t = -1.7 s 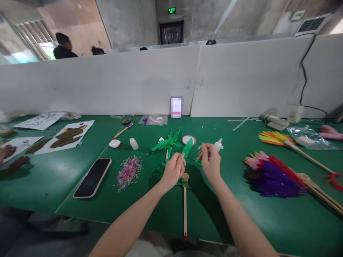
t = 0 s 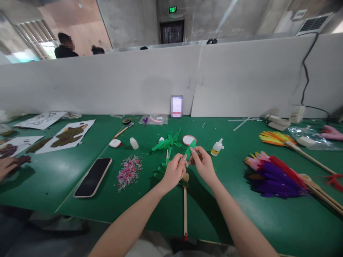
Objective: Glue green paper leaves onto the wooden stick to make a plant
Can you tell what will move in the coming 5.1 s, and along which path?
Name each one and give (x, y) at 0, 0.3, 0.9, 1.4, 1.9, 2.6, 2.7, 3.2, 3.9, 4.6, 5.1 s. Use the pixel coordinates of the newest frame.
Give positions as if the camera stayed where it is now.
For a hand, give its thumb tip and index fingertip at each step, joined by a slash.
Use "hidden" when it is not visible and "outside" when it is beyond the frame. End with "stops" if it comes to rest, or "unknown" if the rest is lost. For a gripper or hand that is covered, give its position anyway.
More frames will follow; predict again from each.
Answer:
right hand: (191, 150)/(191, 154) (192, 150)/(192, 154) (202, 146)/(200, 150) (191, 151)/(193, 155) (199, 147)/(195, 152) (193, 149)/(192, 154) (193, 150)/(191, 153) (192, 150)/(193, 153) (199, 146)/(198, 149) (191, 151)/(192, 155) (192, 150)/(192, 154)

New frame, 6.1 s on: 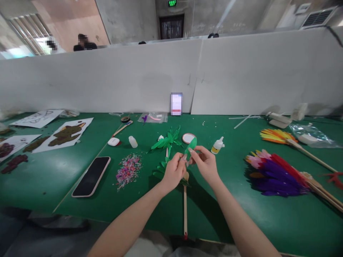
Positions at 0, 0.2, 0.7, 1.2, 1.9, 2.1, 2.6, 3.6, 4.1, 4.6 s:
green feather-shaped leaf: (191, 148) (192, 147) (192, 151) (202, 156) (200, 153) (196, 152) stops
left hand: (186, 157)/(186, 164) (189, 160)/(188, 167) (195, 166)/(195, 174) (198, 170)/(198, 183) (197, 166)/(197, 178) (196, 165)/(195, 176) (194, 164)/(194, 173) (192, 163)/(193, 173) (192, 166)/(192, 175) (193, 166)/(193, 175)
right hand: (190, 151)/(191, 152) (192, 150)/(193, 153) (197, 155)/(193, 158) (199, 160)/(201, 170) (204, 152)/(200, 156) (203, 151)/(199, 153) (197, 156)/(195, 154) (198, 155)/(197, 154) (202, 151)/(200, 149) (199, 157)/(197, 154)

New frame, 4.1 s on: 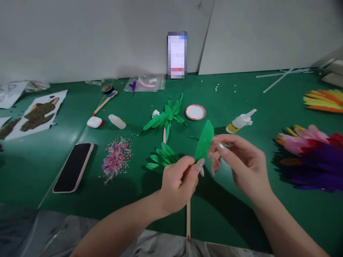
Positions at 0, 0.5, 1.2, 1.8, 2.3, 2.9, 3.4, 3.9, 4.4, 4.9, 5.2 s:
green feather-shaped leaf: (204, 141) (206, 142) (206, 142) (205, 142) (202, 142) (206, 143) (201, 142) (212, 144) (210, 144) (210, 146) (209, 149)
left hand: (199, 165)/(198, 178) (201, 165)/(199, 177) (197, 165)/(198, 174) (196, 162)/(200, 169) (196, 165)/(197, 176) (198, 166)/(200, 175) (194, 167)/(197, 178) (200, 167)/(203, 177) (200, 166)/(202, 177) (199, 162)/(201, 176) (197, 163)/(200, 180)
right hand: (219, 144)/(215, 139) (212, 154)/(209, 149) (211, 150)/(209, 149) (209, 149)/(207, 147) (218, 145)/(212, 141) (210, 153)/(206, 151) (223, 142)/(216, 140) (209, 151)/(212, 158) (214, 149)/(212, 154) (211, 148)/(213, 156) (217, 142)/(216, 149)

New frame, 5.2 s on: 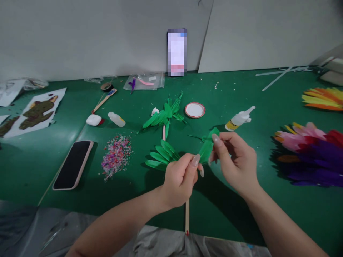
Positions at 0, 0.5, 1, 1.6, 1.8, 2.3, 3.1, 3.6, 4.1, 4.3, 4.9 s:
green feather-shaped leaf: (208, 146) (196, 135) (226, 103) hidden hidden hidden hidden hidden hidden hidden hidden
left hand: (196, 159)/(199, 175) (196, 158)/(197, 166) (188, 124)/(201, 103) unknown
right hand: (215, 138)/(215, 145) (195, 158)/(186, 150) unknown

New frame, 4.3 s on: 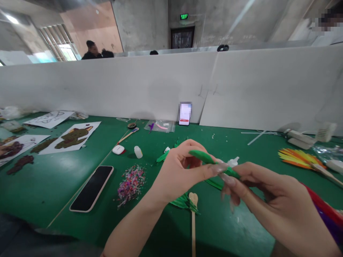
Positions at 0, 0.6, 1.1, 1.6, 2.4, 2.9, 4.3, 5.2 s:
left hand: (224, 170)/(217, 167) (228, 174)/(220, 168) (229, 177)/(223, 167) (231, 179)/(225, 169) (225, 171)/(226, 166) (222, 167)/(224, 162) (222, 173)/(218, 170) (221, 163)/(217, 164)

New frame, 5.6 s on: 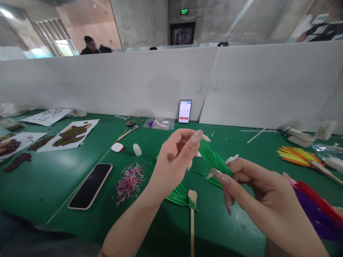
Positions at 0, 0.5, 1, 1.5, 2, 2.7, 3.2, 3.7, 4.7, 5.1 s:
green feather-shaped leaf: (214, 158) (206, 176) (209, 182) (210, 182) (214, 183) (216, 182) (214, 183) (220, 184) (223, 152) (224, 153)
left hand: (201, 138)/(203, 146) (215, 149)/(191, 169) (222, 159)/(195, 176) (221, 159)/(190, 173) (220, 161)/(191, 173) (220, 157)/(194, 171) (220, 156)/(195, 171) (220, 156)/(196, 173) (245, 179)/(234, 204) (248, 181)/(236, 209)
right hand: (214, 175)/(226, 191) (211, 184)/(209, 177) (207, 186)/(209, 187) (212, 180)/(210, 187) (221, 178)/(210, 178) (217, 174)/(207, 177) (216, 177)/(211, 181) (221, 173)/(215, 185) (242, 158)/(231, 164) (234, 162)/(227, 162)

